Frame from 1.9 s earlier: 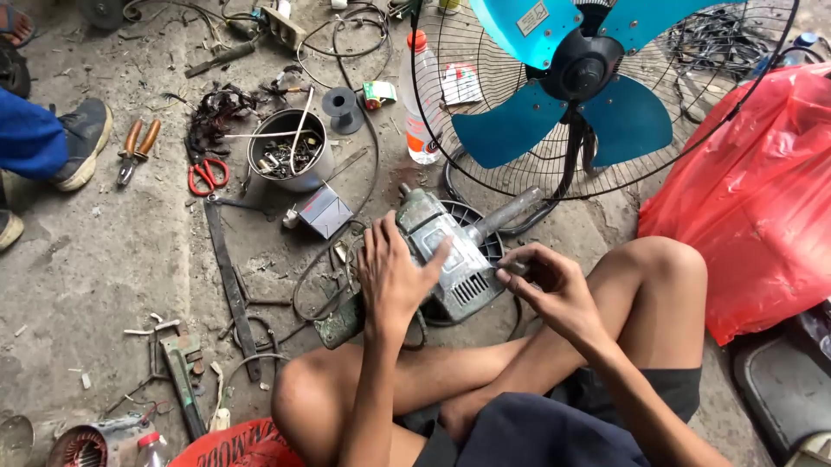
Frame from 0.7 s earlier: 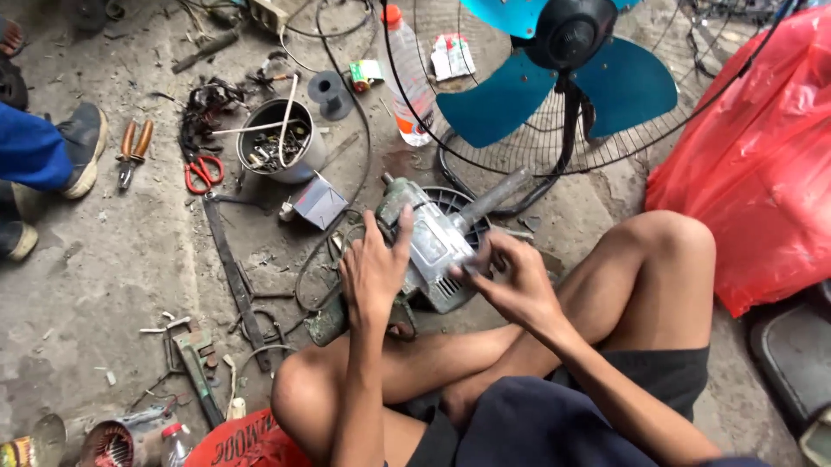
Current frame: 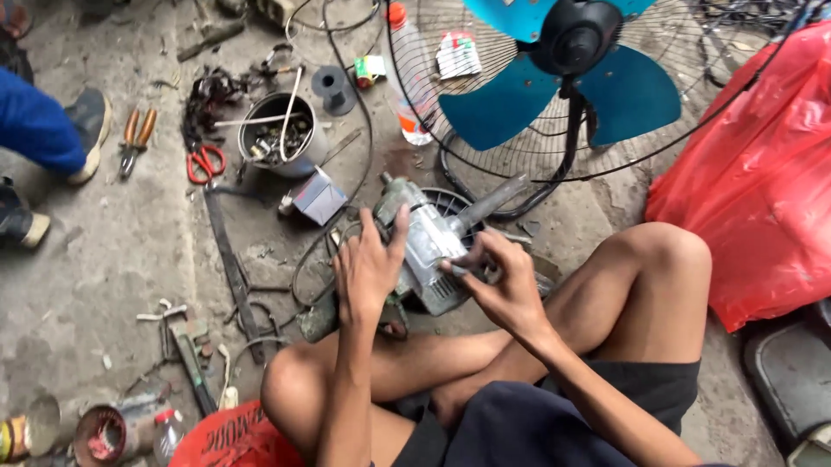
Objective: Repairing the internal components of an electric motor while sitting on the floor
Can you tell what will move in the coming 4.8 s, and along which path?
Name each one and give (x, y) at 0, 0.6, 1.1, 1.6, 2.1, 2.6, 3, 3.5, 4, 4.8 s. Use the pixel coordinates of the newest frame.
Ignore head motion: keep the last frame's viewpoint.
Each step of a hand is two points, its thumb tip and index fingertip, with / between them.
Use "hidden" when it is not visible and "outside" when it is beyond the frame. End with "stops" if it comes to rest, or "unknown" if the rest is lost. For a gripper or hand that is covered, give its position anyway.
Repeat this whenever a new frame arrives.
small piece of sandpaper: (457, 269) (466, 283) (462, 271) (489, 276) (566, 339) (571, 315) (491, 285) (472, 273) (536, 225) (501, 274)
right hand: (449, 270)/(466, 269) (454, 276)/(490, 288) (451, 273)/(479, 275) (486, 280)/(488, 266) (572, 354)/(585, 352) (580, 303)/(601, 317) (485, 283)/(495, 276) (468, 277)/(499, 279) (535, 220)/(552, 223) (500, 278)/(512, 268)

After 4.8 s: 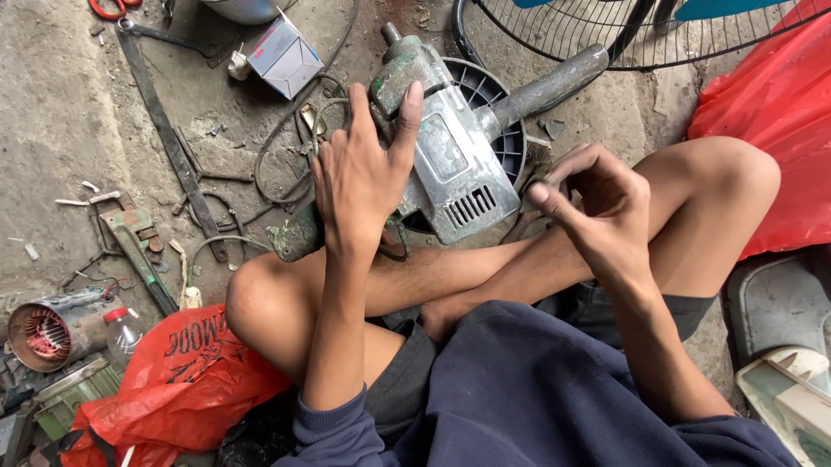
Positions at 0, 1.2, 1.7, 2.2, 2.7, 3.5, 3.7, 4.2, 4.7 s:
small piece of sandpaper: (535, 191) (499, 204) (480, 171) (487, 196) (471, 158) (483, 174) (473, 169) (472, 174) (480, 202)
left hand: (418, 99)/(347, 82) (430, 72)/(370, 82) (433, 80)/(372, 86) (423, 67)/(364, 81) (432, 83)/(370, 88) (421, 68)/(367, 78) (425, 74)/(369, 80) (430, 82)/(368, 84) (426, 82)/(364, 90)
right hand: (533, 195)/(550, 185) (491, 206)/(522, 217) (467, 176)/(498, 184) (474, 198)/(509, 213) (458, 164)/(493, 172) (468, 177)/(501, 193) (463, 171)/(500, 186) (459, 173)/(491, 187) (468, 202)/(499, 212)

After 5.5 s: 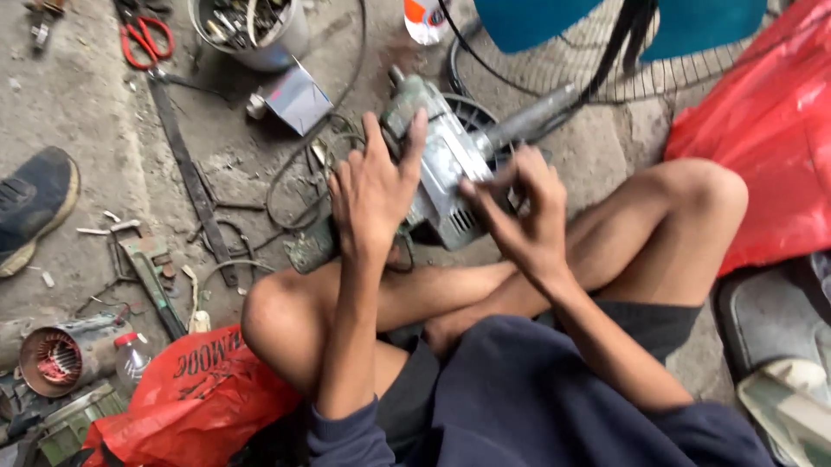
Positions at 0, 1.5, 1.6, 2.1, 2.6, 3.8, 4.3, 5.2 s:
small piece of sandpaper: (467, 185) (609, 141) (605, 143) (561, 167) (471, 190) (452, 220) (453, 237) (462, 223)
right hand: (456, 184)/(489, 196) (615, 133)/(621, 139) (610, 138)/(617, 138) (564, 159)/(577, 156) (469, 197)/(496, 199) (446, 222)/(479, 229) (450, 241)/(484, 247) (461, 229)/(487, 209)

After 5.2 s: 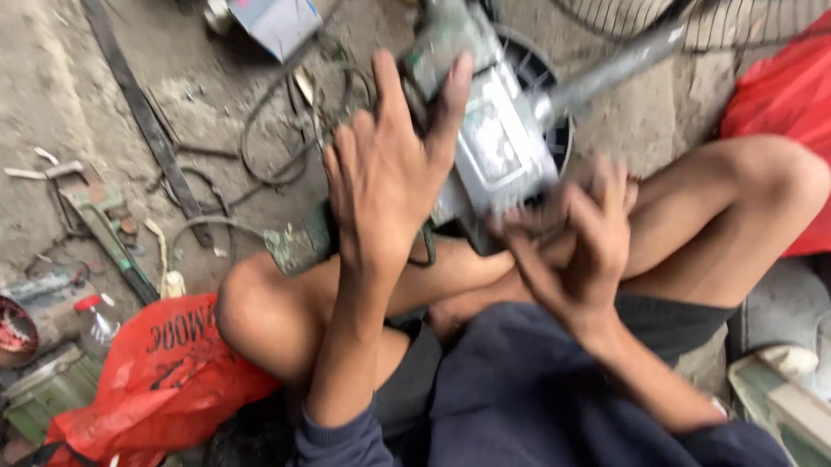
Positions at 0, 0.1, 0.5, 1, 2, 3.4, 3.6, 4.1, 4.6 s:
small piece of sandpaper: (500, 222) (500, 229) (510, 199) (527, 184) (513, 175) (529, 186) (522, 189) (528, 209) (521, 192)
grey-green electric drill: (488, 132) (486, 135) (479, 133) (486, 129) (476, 130) (486, 138) (482, 144) stops
left hand: (468, 89)/(375, 55) (467, 91)/(377, 58) (465, 90)/(376, 56) (474, 59)/(389, 45) (472, 68)/(392, 61) (472, 90)/(381, 52) (467, 95)/(375, 62) (466, 97)/(377, 66) (470, 90)/(391, 77)
right hand: (496, 229)/(536, 209) (493, 235)/(531, 241) (501, 205)/(557, 219) (510, 188)/(545, 200) (500, 175)/(537, 191) (523, 191)/(561, 211) (517, 197)/(560, 207) (520, 221)/(561, 238) (512, 191)/(540, 199)

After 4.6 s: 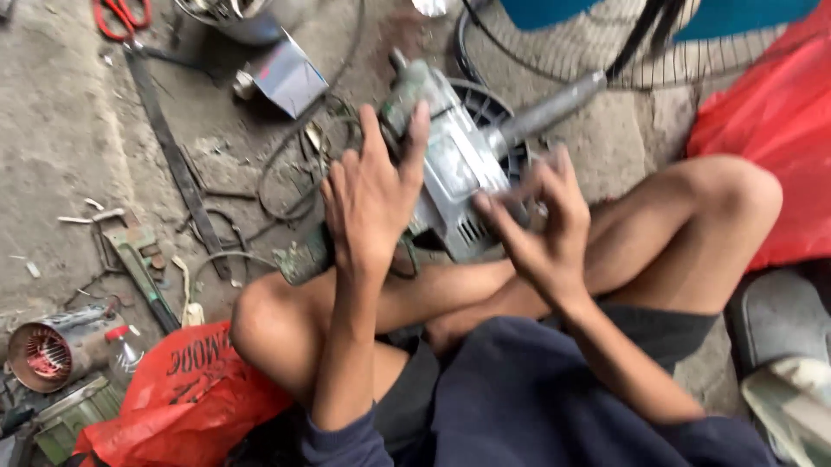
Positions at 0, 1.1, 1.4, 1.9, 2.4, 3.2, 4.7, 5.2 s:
small piece of sandpaper: (482, 198) (477, 203) (475, 197) (484, 217) (473, 193) (492, 223) (620, 143) (588, 177)
left hand: (426, 115)/(368, 112) (433, 113)/(372, 115) (430, 116)/(374, 112) (421, 94)/(365, 100) (431, 112)/(369, 108) (435, 107)/(374, 108) (429, 133)/(358, 113) (432, 132)/(362, 118)
right hand: (473, 198)/(500, 203) (466, 201)/(509, 215) (466, 195)/(508, 208) (478, 219)/(509, 229) (467, 196)/(503, 206) (476, 225)/(519, 239) (626, 131)/(639, 142) (591, 173)/(605, 157)

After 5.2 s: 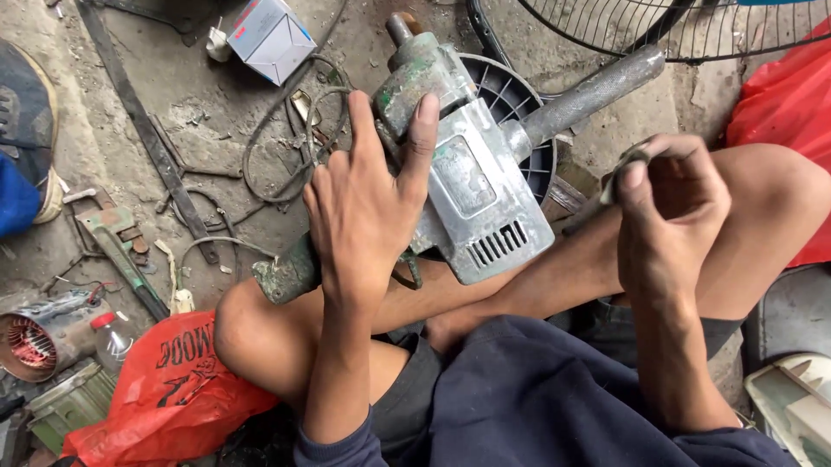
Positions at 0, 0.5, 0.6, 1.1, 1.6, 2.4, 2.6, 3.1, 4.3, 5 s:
small piece of sandpaper: (621, 175) (581, 209) (578, 213) (516, 222) (496, 209) (472, 249) (481, 236) (469, 202) (483, 224) (477, 215)
grey-green electric drill: (461, 169) (460, 161) (461, 161) (462, 157) (464, 154) (464, 151) (471, 131) (465, 146) (458, 140) (456, 143)
left hand: (435, 119)/(351, 92) (435, 117)/(354, 84) (435, 116)/(352, 82) (439, 114)/(355, 80) (441, 112)/(356, 69) (438, 98)/(368, 77) (442, 74)/(374, 57) (443, 83)/(378, 74) (438, 80)/(369, 70) (437, 76)/(368, 73)
right hand: (625, 171)/(646, 152) (579, 206)/(603, 195) (577, 209)/(601, 199) (510, 226)/(542, 239) (489, 208)/(546, 232) (463, 245)/(500, 254) (477, 229)/(544, 189) (458, 204)/(594, 115) (473, 229)/(599, 125) (466, 220)/(593, 120)

